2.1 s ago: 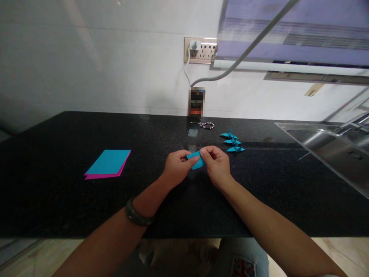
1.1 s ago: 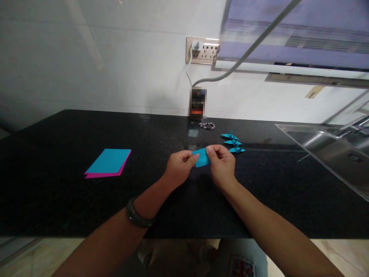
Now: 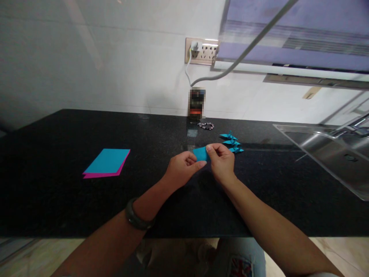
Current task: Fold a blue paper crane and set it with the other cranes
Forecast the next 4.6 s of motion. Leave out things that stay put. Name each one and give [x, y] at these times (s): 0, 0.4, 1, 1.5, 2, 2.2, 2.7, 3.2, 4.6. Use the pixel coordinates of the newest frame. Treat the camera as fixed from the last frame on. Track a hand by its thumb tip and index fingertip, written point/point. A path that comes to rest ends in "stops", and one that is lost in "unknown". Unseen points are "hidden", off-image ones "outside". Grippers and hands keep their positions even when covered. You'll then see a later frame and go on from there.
small folded blue origami paper: [201, 155] [196, 164] [194, 160] [195, 156] stops
left hand: [202, 162]/[197, 163] [196, 159]/[197, 159] [193, 155]/[194, 156] [192, 154]/[194, 155] [188, 151]/[189, 151] [188, 152]/[189, 151] [188, 151]/[189, 151] [192, 154]/[193, 155] [190, 152]/[190, 152]
right hand: [209, 147]/[207, 149] [199, 155]/[197, 158] [198, 155]/[197, 158] [192, 161]/[195, 161] [192, 158]/[194, 162] [193, 157]/[195, 163] [196, 155]/[197, 158] [193, 156]/[193, 160] [192, 156]/[195, 160]

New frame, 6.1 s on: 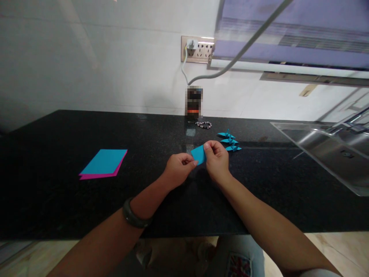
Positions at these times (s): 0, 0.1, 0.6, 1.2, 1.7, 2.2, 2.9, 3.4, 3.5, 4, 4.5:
small folded blue origami paper: [198, 155] [199, 155] [196, 159] [190, 155] [187, 156] [186, 153] [187, 153] [188, 155] stops
left hand: [198, 163]/[195, 167] [201, 164]/[196, 167] [193, 153]/[195, 169] [191, 153]/[190, 154] [186, 149]/[186, 150] [184, 146]/[184, 147] [184, 146]/[184, 147] [187, 148]/[187, 150] stops
right hand: [207, 145]/[206, 148] [207, 145]/[206, 148] [202, 148]/[202, 151] [195, 152]/[194, 154] [195, 152]/[194, 160] [191, 157]/[196, 156] [193, 155]/[196, 154] [195, 154]/[196, 154] [196, 153]/[195, 152] [195, 159]/[190, 153] [193, 161]/[188, 157]

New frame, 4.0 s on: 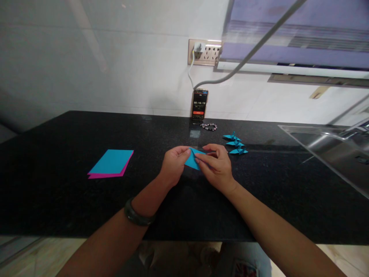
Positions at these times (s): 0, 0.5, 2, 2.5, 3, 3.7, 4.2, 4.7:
left hand: [192, 151]/[193, 151] [192, 152]/[193, 152] [194, 152]/[191, 154] [195, 153]/[193, 155] [188, 144]/[188, 159] [193, 151]/[191, 156] [194, 155]/[194, 159] [192, 152]/[191, 156]
right hand: [201, 161]/[196, 156] [199, 163]/[194, 159] [194, 162]/[196, 168] [195, 162]/[197, 168] [194, 165]/[195, 169] [197, 159]/[199, 164] [200, 158]/[200, 153] [197, 168]/[196, 158]

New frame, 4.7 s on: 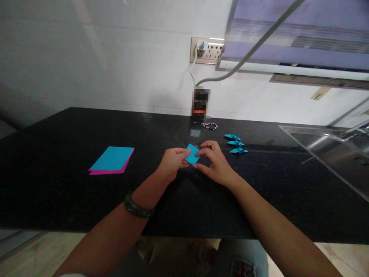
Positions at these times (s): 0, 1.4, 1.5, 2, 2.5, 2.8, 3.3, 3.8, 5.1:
small folded blue origami paper: [192, 154] [198, 156] [196, 158] [197, 157] [196, 159] [196, 161] [196, 161] [196, 160] [198, 157]
left hand: [192, 150]/[192, 154] [198, 157]/[197, 158] [198, 160]/[198, 159] [197, 154]/[196, 149] [195, 152]/[195, 155] [195, 153]/[194, 157] [197, 156]/[196, 159] [199, 155]/[197, 158] [197, 155]/[193, 159]
right hand: [197, 166]/[196, 156] [205, 150]/[204, 144] [201, 157]/[200, 151] [194, 163]/[195, 166] [193, 164]/[196, 168] [193, 164]/[195, 169] [195, 162]/[197, 167] [199, 157]/[202, 162] [203, 152]/[204, 158]

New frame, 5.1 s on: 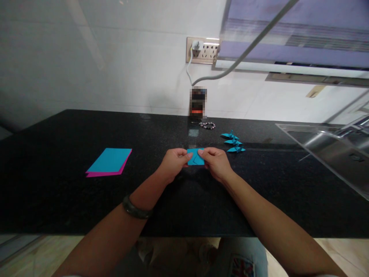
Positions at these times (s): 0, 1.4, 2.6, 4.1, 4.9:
left hand: [194, 154]/[191, 159] [193, 153]/[195, 155] [199, 161]/[201, 165] [192, 152]/[194, 152] [190, 152]/[193, 153]
right hand: [200, 152]/[201, 158] [200, 152]/[202, 156] [198, 159]/[194, 152] [197, 159]/[193, 152] [197, 164]/[191, 160]

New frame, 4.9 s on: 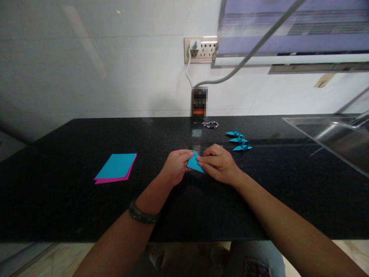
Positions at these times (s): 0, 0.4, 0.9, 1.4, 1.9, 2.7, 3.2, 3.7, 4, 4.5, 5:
small folded blue origami paper: [195, 162] [194, 161] [195, 159] [195, 159] [195, 159] [194, 159] [195, 162] [199, 161] [198, 160] [196, 153] [199, 152]
left hand: [195, 154]/[197, 154] [198, 153]/[197, 155] [196, 151]/[194, 152] [196, 152]/[194, 152] [196, 151]/[194, 152] [182, 141]/[196, 154] [198, 153]/[196, 157] [199, 153]/[196, 157] [199, 155]/[201, 159] [194, 151]/[199, 151] [201, 155]/[204, 153]
right hand: [202, 165]/[196, 162] [201, 163]/[197, 160] [200, 160]/[200, 163] [200, 160]/[200, 163] [201, 159]/[200, 163] [201, 160]/[202, 165] [199, 160]/[201, 165] [203, 154]/[203, 158] [207, 155]/[200, 150] [201, 161]/[197, 158] [204, 155]/[202, 157]

